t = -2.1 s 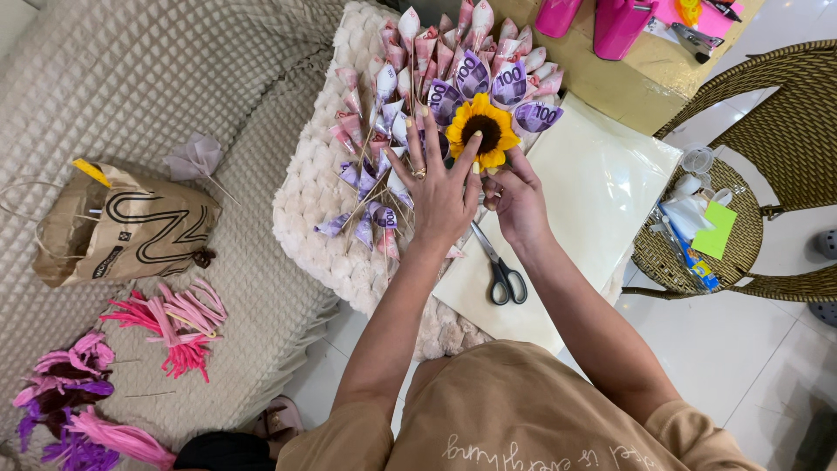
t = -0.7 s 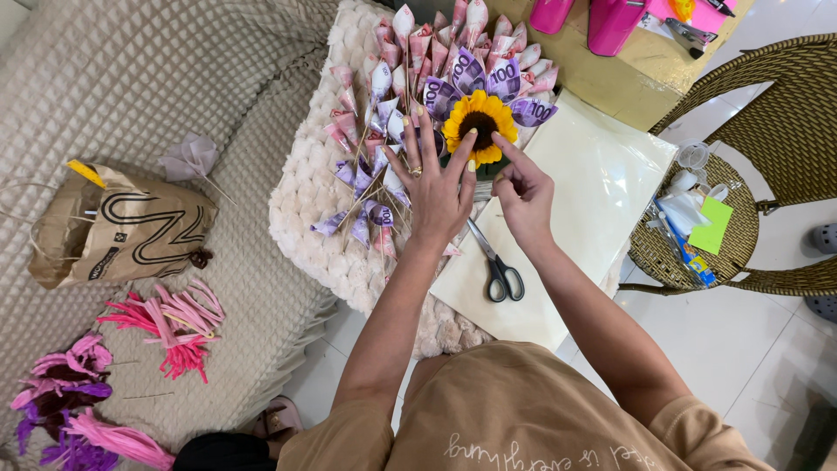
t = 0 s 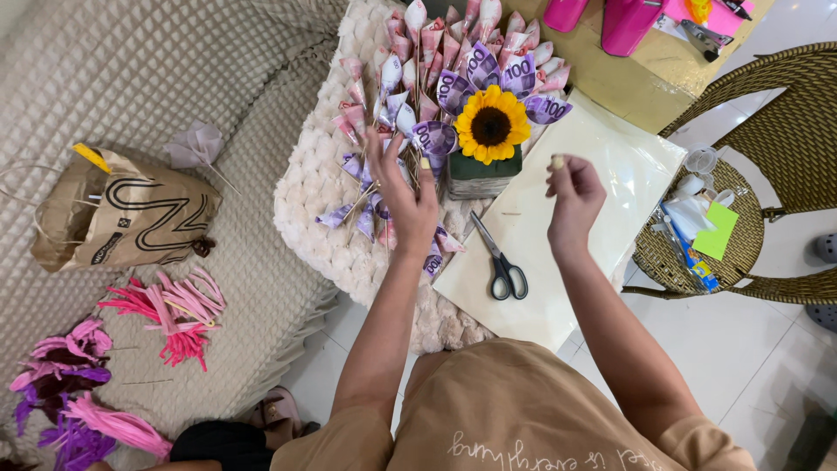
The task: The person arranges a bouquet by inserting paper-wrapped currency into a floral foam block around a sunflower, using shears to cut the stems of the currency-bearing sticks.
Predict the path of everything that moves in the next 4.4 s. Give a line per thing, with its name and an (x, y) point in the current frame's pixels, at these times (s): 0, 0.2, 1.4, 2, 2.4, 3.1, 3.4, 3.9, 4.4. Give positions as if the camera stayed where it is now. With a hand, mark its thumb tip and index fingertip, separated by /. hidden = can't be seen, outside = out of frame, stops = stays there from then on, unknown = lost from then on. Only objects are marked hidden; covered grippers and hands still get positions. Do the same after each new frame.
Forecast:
purple banknote cone on a stick: (547, 110) (539, 110) (539, 117) (541, 114) (541, 116) (544, 108) (545, 111) (552, 111) (576, 92)
left hand: (424, 162)/(402, 131) (444, 177)/(417, 148) (460, 168)/(435, 149) (464, 169)/(448, 147) stops
right hand: (558, 157)/(555, 155) (553, 107)/(549, 113) (537, 119)/(552, 122) (540, 109)/(545, 108) (561, 113)/(555, 96) (509, 137)/(512, 131) (512, 138)/(515, 127) (511, 133)/(513, 116) (531, 118)/(536, 109)

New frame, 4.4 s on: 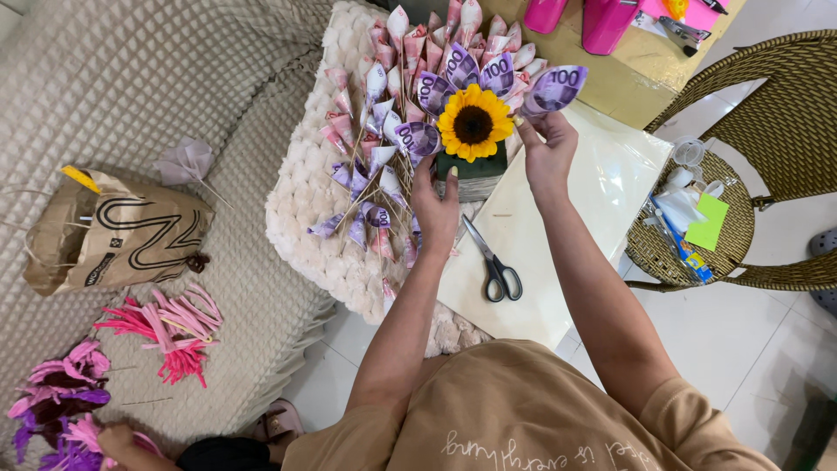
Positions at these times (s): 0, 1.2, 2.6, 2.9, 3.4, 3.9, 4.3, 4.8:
purple banknote cone on a stick: (555, 89) (523, 105) stops
left hand: (454, 171)/(433, 155) (452, 172)/(432, 154) (451, 175)/(422, 154) (447, 174)/(475, 138) (450, 179)/(470, 142) (451, 181)/(469, 141) (448, 185)/(468, 143) (440, 180)/(457, 137)
right hand: (513, 116)/(518, 107) (490, 134)/(495, 115) (517, 149)/(519, 136) (496, 175)/(496, 150) (484, 175)/(497, 140) (491, 177)/(500, 125) (497, 176)/(498, 124) (498, 194)/(498, 146)

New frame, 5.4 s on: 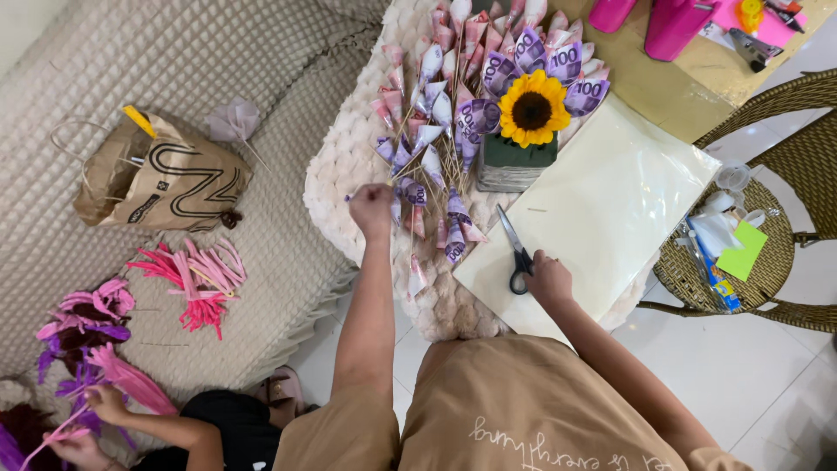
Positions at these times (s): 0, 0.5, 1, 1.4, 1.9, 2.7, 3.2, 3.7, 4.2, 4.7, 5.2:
black-handled scissors: (519, 255) (524, 258) (540, 271) (548, 276) (517, 280) (511, 258) (518, 254) (524, 262) stops
purple banknote cone on a stick: (458, 213) (458, 213) (459, 230) (486, 224) (436, 136) (427, 152) (437, 152) (443, 168) (441, 171) stops
left hand: (389, 187)/(387, 185) (450, 194)/(458, 189) (456, 195)/(464, 196) (463, 203)/(471, 201) (459, 184)/(459, 181) (467, 187)/(465, 184) (472, 192)/(471, 190) (478, 201)/(475, 198) stops
right hand: (523, 276)/(538, 265) (525, 283)/(529, 281) (523, 304)/(528, 295) (536, 304)/(543, 303) (508, 302)/(511, 315) (496, 274)/(508, 291) (503, 273)/(518, 286) (512, 280)/(528, 292) (510, 275)/(516, 297) (512, 269)/(527, 299) (515, 264)/(520, 297)

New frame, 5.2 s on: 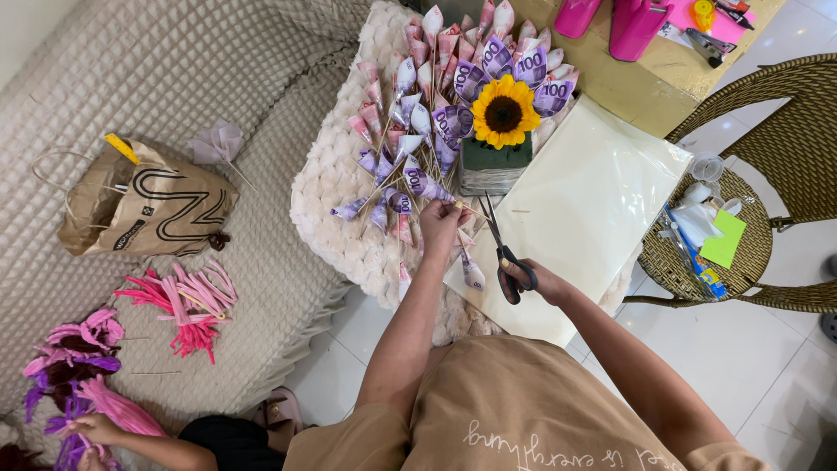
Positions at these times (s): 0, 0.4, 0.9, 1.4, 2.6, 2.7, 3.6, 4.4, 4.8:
purple banknote cone on a stick: (421, 182) (422, 185) (412, 175) (448, 145) (457, 156) (459, 155) (455, 151) (431, 157) (437, 158)
left hand: (458, 204)/(456, 203) (460, 206)/(458, 204) (451, 180)/(452, 183) (461, 159)/(461, 167) (474, 153)/(465, 146) (475, 153)/(466, 144) (475, 152)/(466, 143) (452, 164)/(447, 159) (456, 171)/(451, 167)
right hand: (496, 259)/(503, 291) (496, 260)/(505, 290) (528, 283)/(536, 271) (514, 168)/(542, 122) (494, 173)/(508, 123) stops

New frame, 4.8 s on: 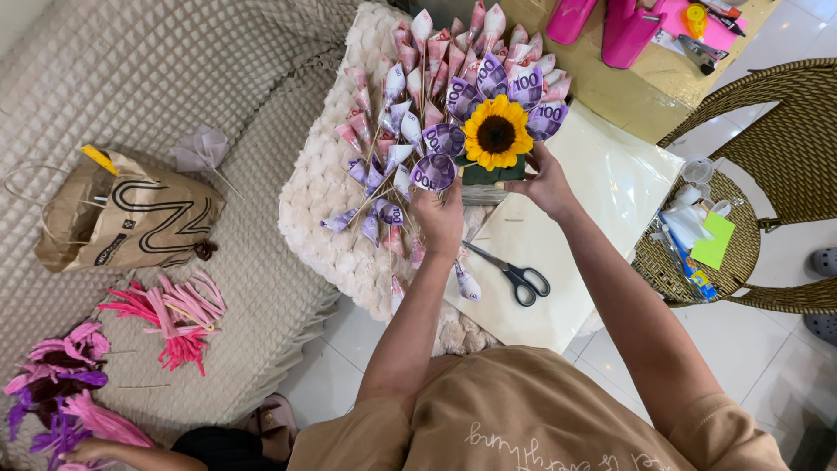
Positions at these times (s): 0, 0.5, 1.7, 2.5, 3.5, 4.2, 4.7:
purple banknote cone on a stick: (433, 173) (449, 174) (451, 170) stops
left hand: (453, 186)/(448, 182) (473, 172)/(460, 162) (473, 174)/(462, 159) (471, 171)/(464, 160) (468, 191)/(448, 166) (387, 212)/(387, 207) (366, 211)/(362, 206)
right hand: (495, 187)/(511, 139) (495, 189)/(513, 138) (493, 189)/(512, 138) (493, 188)/(511, 139) (494, 187)/(510, 136) (523, 293)/(532, 276) (529, 300)/(531, 288)

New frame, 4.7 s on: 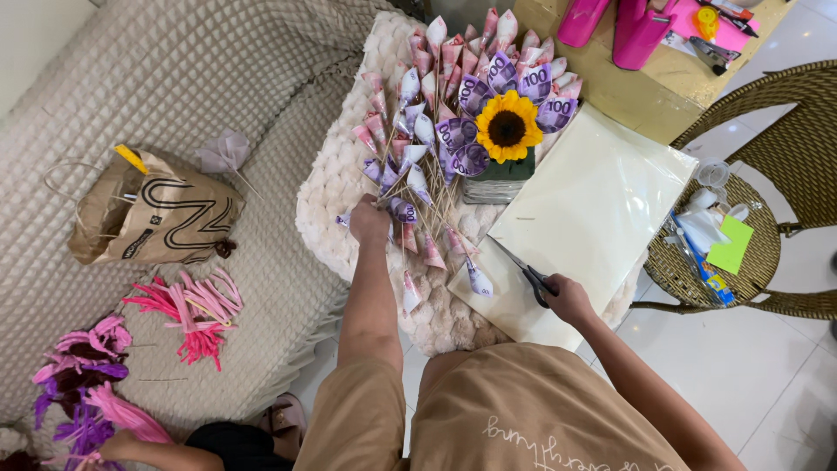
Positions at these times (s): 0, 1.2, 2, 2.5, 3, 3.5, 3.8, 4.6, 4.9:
black-handled scissors: (528, 273) (527, 278) (509, 279) (501, 279) (502, 276) (503, 273) (505, 272) (509, 282) (513, 275)
purple banknote cone on a stick: hidden (406, 159) (402, 203) (423, 199) (425, 196) (423, 193) (421, 195) (425, 205) (429, 203)
left hand: (381, 206)/(377, 201) (420, 227)/(418, 224) (438, 222)/(436, 217) (454, 219)/(455, 216) (456, 218)/(458, 217) (457, 216)/(460, 216) (454, 217)/(457, 216) (457, 226)/(460, 225) (461, 224)/(464, 224)
right hand: (541, 295)/(543, 284) (524, 302)/(529, 296) (499, 300)/(517, 310) (492, 296)/(509, 307) (494, 292)/(509, 305) (495, 287)/(509, 301) (496, 289)/(514, 300) (496, 295)/(515, 303) (506, 292)/(526, 298)

